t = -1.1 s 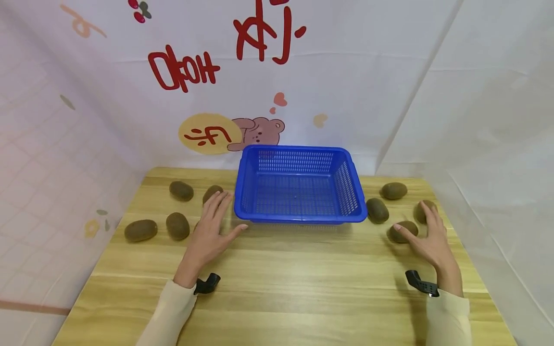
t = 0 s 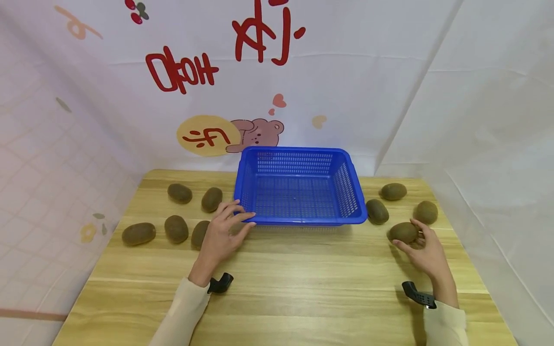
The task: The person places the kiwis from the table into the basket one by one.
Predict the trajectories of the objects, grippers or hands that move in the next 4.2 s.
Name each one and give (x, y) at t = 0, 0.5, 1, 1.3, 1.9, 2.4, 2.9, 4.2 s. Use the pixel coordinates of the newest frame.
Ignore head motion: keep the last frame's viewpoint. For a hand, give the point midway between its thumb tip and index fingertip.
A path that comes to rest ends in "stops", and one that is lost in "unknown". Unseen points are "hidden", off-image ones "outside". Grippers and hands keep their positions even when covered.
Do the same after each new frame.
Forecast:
brown kiwi: (403, 233) (402, 233) (399, 231) (397, 226) (395, 216) (384, 202) (369, 196) (326, 195)
right hand: (406, 230) (406, 231) (402, 229) (400, 225) (398, 215) (387, 202) (371, 196) (360, 191)

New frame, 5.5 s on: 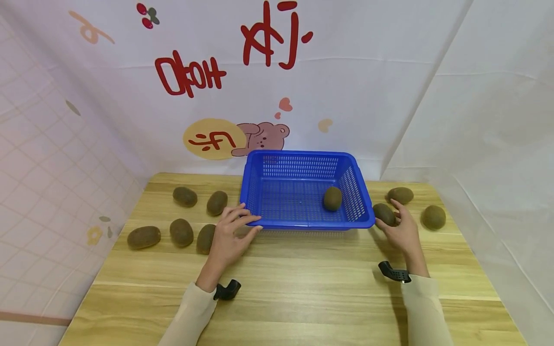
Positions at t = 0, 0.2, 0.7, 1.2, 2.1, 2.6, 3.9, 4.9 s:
brown kiwi: (384, 214) (385, 214) (386, 214) (391, 208) (384, 192) (365, 192) (296, 209) (296, 209)
right hand: (387, 210) (386, 212) (387, 212) (391, 205) (383, 190) (364, 191) (379, 192) (424, 197)

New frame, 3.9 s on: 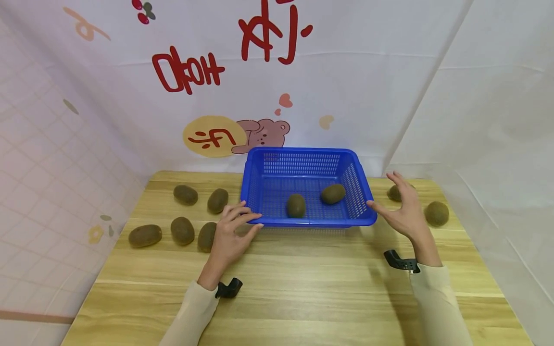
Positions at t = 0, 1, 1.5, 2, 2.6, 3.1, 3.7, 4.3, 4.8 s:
brown kiwi: (436, 213) (436, 213) (436, 213) (434, 215) (432, 215) (424, 209) (414, 200) (400, 191) (384, 188)
right hand: (381, 189) (427, 194) (438, 203) (439, 211) (437, 210) (428, 206) (418, 196) (402, 189) (385, 187)

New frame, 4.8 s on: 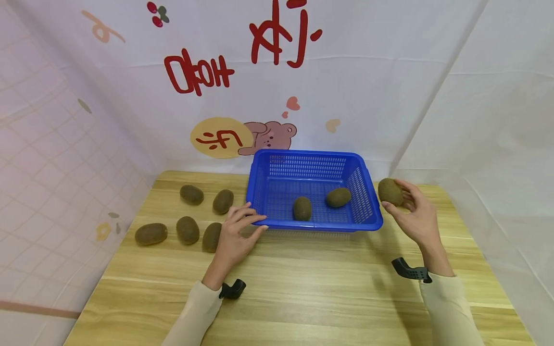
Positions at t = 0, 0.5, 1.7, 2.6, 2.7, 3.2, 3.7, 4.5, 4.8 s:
brown kiwi: (390, 192) (374, 192) (322, 204) stops
brown kiwi: (408, 198) (408, 198) (408, 198) (408, 198) (408, 198) (408, 199) (407, 198) (399, 193) (396, 191)
right hand: (391, 192) (375, 192) (388, 186) (407, 188) (408, 189) (408, 192) (409, 191) (399, 188) (396, 186)

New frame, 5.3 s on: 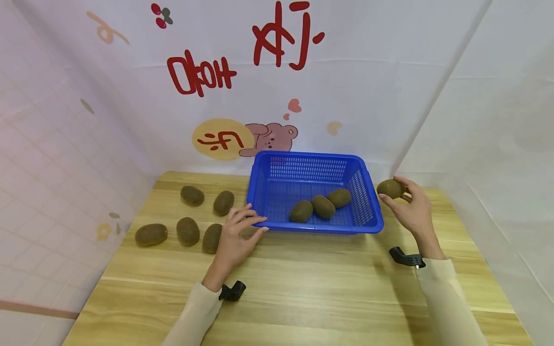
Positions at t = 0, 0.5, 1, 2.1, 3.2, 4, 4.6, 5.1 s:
brown kiwi: (390, 189) (378, 190) (363, 195) (349, 211) stops
left hand: (267, 226) (266, 226) (266, 226) (267, 227) (268, 226) (257, 217) (212, 207) (170, 206)
right hand: (390, 186) (376, 189) (359, 195) (376, 192) (378, 203) stops

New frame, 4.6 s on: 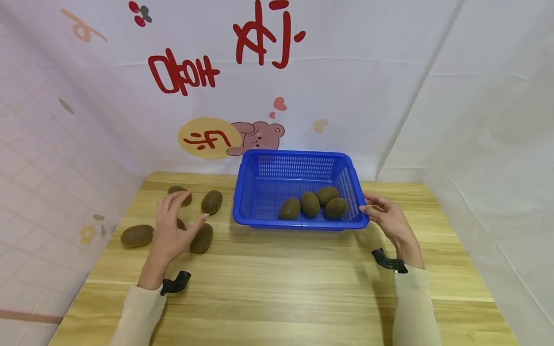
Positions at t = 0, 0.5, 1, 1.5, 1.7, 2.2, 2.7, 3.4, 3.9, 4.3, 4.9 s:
brown kiwi: (137, 235) (137, 235) (137, 235) (138, 236) (138, 235) (142, 229) (157, 220) (185, 209) (208, 201) (224, 199) (248, 193)
left hand: (198, 206) (155, 206) (141, 221) (144, 231) (143, 230) (146, 225) (162, 216) (191, 206) (214, 200) (233, 196) (258, 193)

